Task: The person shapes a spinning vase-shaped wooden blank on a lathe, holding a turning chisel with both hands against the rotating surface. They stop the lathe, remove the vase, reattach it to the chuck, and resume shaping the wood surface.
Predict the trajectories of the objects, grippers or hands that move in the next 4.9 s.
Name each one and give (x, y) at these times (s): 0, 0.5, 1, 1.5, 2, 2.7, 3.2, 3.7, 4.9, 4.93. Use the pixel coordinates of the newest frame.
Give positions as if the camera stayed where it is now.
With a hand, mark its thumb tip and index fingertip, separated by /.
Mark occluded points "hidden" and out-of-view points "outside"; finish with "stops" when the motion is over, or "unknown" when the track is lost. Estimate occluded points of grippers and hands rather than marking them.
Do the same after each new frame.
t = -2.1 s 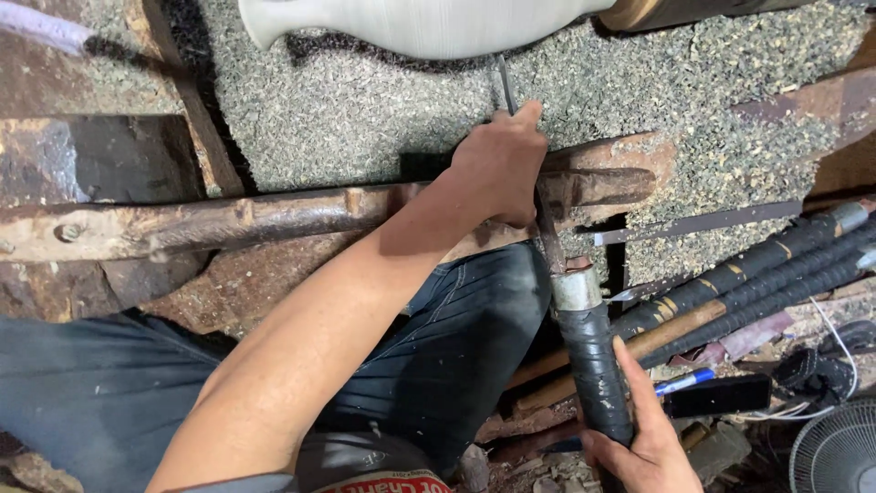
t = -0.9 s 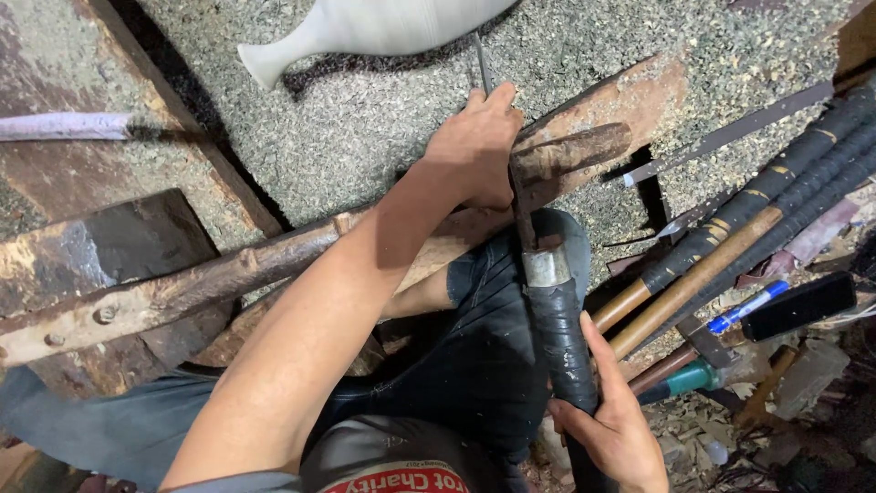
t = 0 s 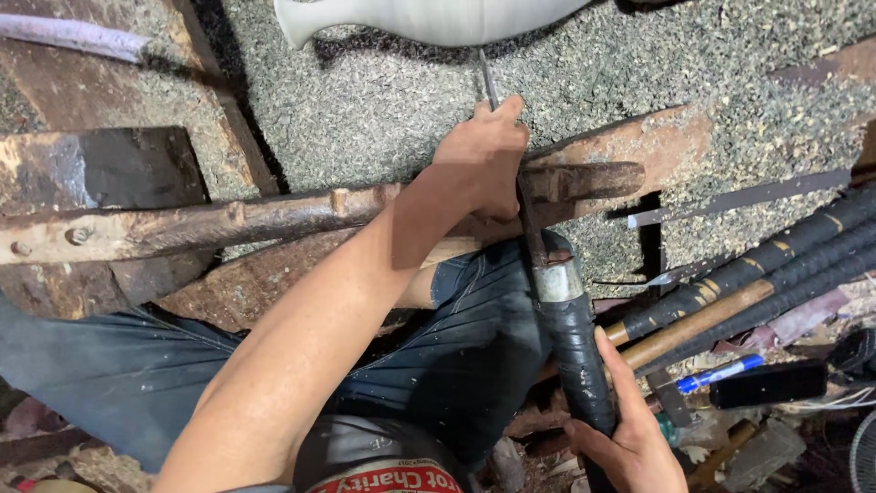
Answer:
turning chisel with black taped handle: (554, 274) (571, 270) (553, 283) (520, 292) (542, 287) (572, 265) (595, 338) (463, 302) (474, 297) (475, 296)
long notched wooden tool rest bar: (301, 214) (301, 214) (301, 214) (301, 214) (301, 214) (301, 214) (303, 169) (277, 170) (271, 139) (271, 139)
left hand: (498, 203)/(501, 161) (501, 203)/(493, 163) (505, 204)/(499, 162) (488, 215)/(495, 169) (498, 226)/(489, 178) (501, 204)/(491, 158) (446, 188)/(431, 135) (438, 179)/(469, 154) (438, 188)/(444, 164) (439, 188)/(446, 163)
right hand: (563, 424)/(595, 329) (596, 423)/(618, 329) (554, 443)/(593, 344) (492, 447)/(548, 356) (541, 451)/(580, 356) (611, 409)/(620, 306) (629, 454)/(632, 403) unknown

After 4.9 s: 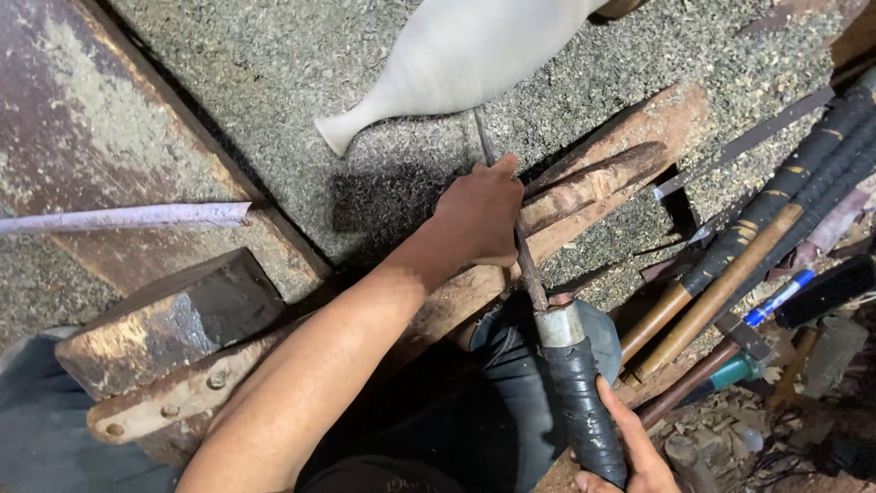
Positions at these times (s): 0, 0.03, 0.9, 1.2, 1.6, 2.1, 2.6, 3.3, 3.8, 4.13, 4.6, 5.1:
turning chisel with black taped handle: (557, 320) (557, 319) (588, 297) (582, 301) (532, 350) (520, 352) (544, 345) (568, 326) (580, 318) (561, 331) (528, 360) (536, 352)
long notched wooden tool rest bar: (390, 283) (390, 283) (390, 283) (390, 283) (390, 283) (390, 283) (390, 283) (390, 283) (390, 283) (395, 293) (392, 314) (392, 314)
left hand: (494, 244)/(489, 221) (495, 244)/(490, 220) (506, 235)/(495, 207) (501, 251)/(502, 183) (481, 262)/(490, 217) (476, 267)/(490, 234) (492, 263)/(493, 228) (505, 256)/(495, 225) (503, 255)/(489, 222) (495, 260)/(495, 227) (477, 270)/(476, 246) (484, 268)/(480, 244)
right hand: (576, 467)/(602, 380) (577, 466)/(603, 379) (635, 433)/(648, 348) (634, 443)/(641, 354) outside/(573, 425) outside/(548, 421) outside/(586, 413) (604, 459)/(617, 385) (622, 451)/(632, 368) outside/(615, 404) outside/(565, 434) outside/(575, 419)

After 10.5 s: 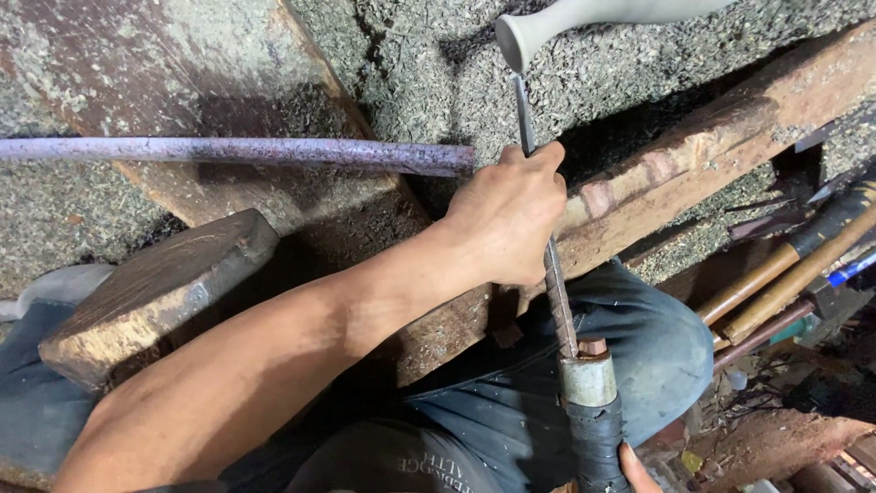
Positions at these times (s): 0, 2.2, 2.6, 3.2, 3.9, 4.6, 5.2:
turning chisel with black taped handle: (586, 370) (595, 357) (586, 349) (540, 374) (527, 372) (532, 366) (533, 366)
left hand: (513, 249)/(513, 206) (516, 239)/(512, 201) (507, 243)/(523, 176) (488, 255)/(515, 205) (481, 274)/(487, 238) (489, 264)/(490, 226) (481, 272)/(486, 231)

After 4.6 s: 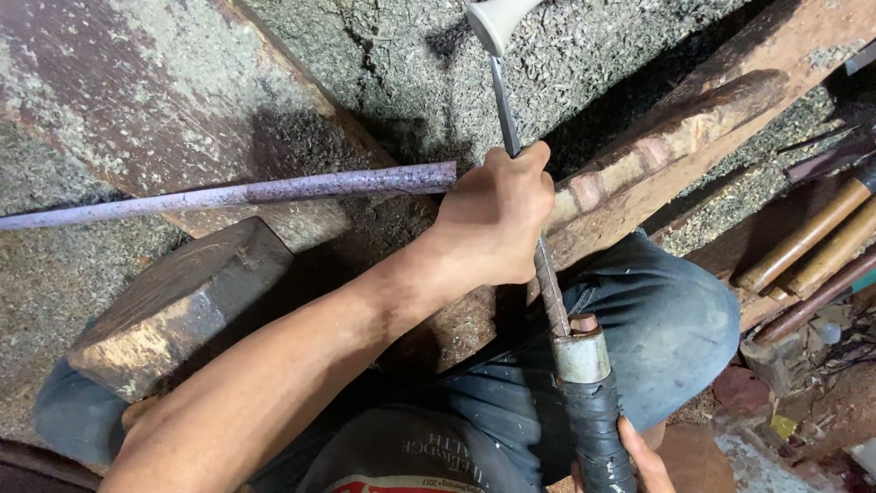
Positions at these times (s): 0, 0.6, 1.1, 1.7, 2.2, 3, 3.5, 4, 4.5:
right hand: (625, 419)/(585, 426) (630, 421)/(586, 420) (628, 417)/(587, 420) (642, 416)/(589, 420) (636, 414)/(584, 412) (635, 407)/(582, 408) (636, 413)/(585, 413) (638, 411)/(585, 407) (639, 416)/(590, 412)

